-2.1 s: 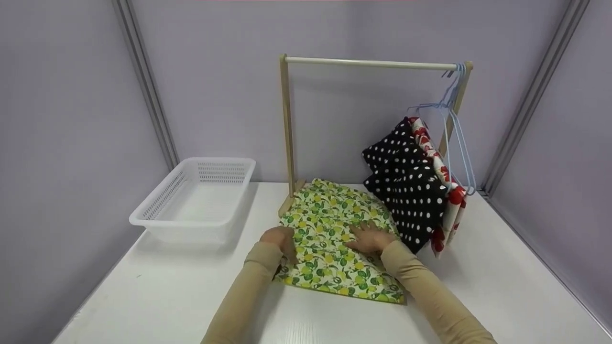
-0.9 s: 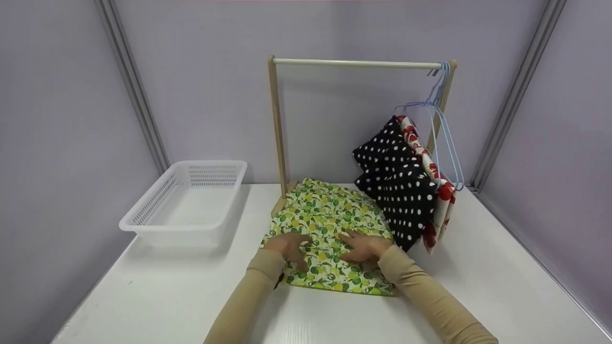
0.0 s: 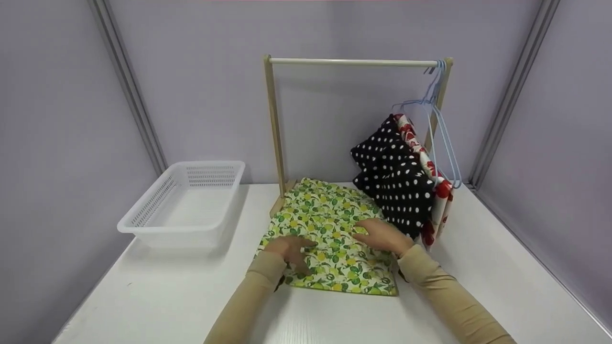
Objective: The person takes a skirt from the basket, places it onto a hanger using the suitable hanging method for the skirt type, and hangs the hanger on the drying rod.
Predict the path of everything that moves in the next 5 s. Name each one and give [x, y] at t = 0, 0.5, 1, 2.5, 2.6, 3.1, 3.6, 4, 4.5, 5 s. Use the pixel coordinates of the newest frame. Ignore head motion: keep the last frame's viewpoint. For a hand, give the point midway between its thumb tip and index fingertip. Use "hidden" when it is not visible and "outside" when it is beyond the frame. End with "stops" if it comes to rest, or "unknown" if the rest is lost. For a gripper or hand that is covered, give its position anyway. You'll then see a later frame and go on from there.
light blue wire hanger: [441, 126] [441, 126] [441, 127] [451, 135] [452, 137] [457, 151] [470, 163] [475, 160] [471, 159] [450, 163]
right hand: [352, 230] [372, 192] [419, 149] [452, 155] [453, 155] [459, 162] [474, 165] [482, 163] [483, 160] [459, 164]

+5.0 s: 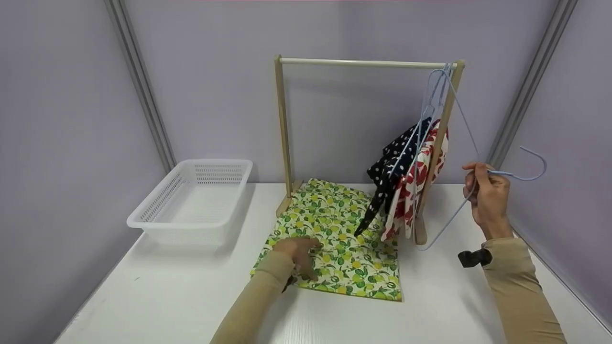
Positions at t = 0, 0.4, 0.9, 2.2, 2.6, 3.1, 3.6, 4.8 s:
light blue wire hanger: [459, 166] [436, 171] [399, 174] [408, 174] [415, 179] [406, 192] [407, 203] [408, 207]
left hand: [318, 262] [319, 263] [318, 263] [318, 262] [318, 262] [320, 261] [320, 262] [363, 255]
right hand: [470, 167] [445, 171] [409, 176] [409, 165] [415, 162] [403, 179] [400, 189] [400, 192]

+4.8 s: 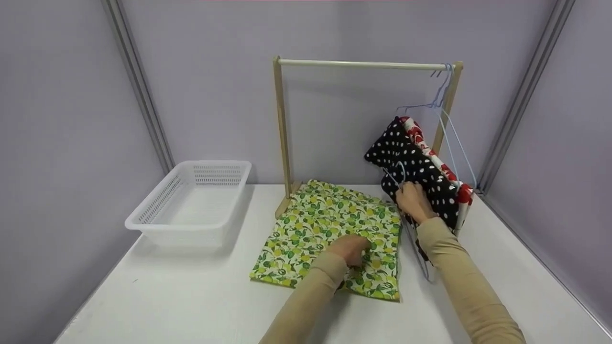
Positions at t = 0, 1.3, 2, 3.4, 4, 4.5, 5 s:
green and yellow lemon-print skirt: [330, 237] [320, 222] [323, 227] [322, 234] stops
light blue wire hanger: [407, 208] [411, 209] [390, 217] [375, 219] [376, 221] [375, 221] [368, 224]
left hand: [362, 257] [322, 215] [338, 226] [369, 252] [373, 260] [377, 254] [373, 241]
right hand: [399, 193] [402, 194] [382, 197] [368, 197] [369, 200] [369, 200] [364, 201]

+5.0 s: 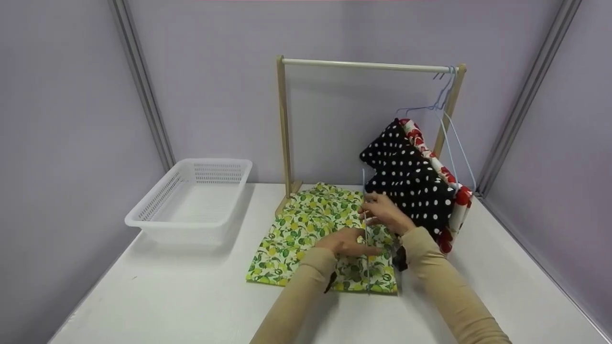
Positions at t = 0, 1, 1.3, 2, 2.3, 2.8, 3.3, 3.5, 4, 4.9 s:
light blue wire hanger: [366, 225] [350, 219] [350, 218] [344, 221] [336, 220] [326, 218] [323, 217] [323, 217] [325, 218] [329, 185]
left hand: [371, 242] [351, 226] [352, 210] [350, 201] [342, 202] [333, 201] [331, 200] [330, 198] [332, 198] [333, 172]
right hand: [362, 202] [361, 245] [361, 247] [359, 247] [361, 249] [363, 251] [351, 239] [347, 238] [346, 243] [330, 226]

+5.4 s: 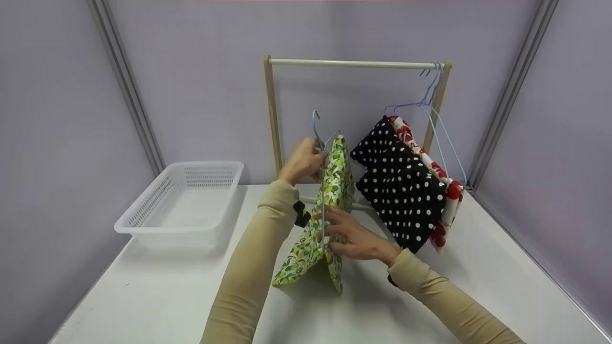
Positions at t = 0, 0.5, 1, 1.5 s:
light blue wire hanger: [323, 172] [325, 174] [336, 171] hidden
right hand: [324, 241] [325, 232] [336, 223] unknown

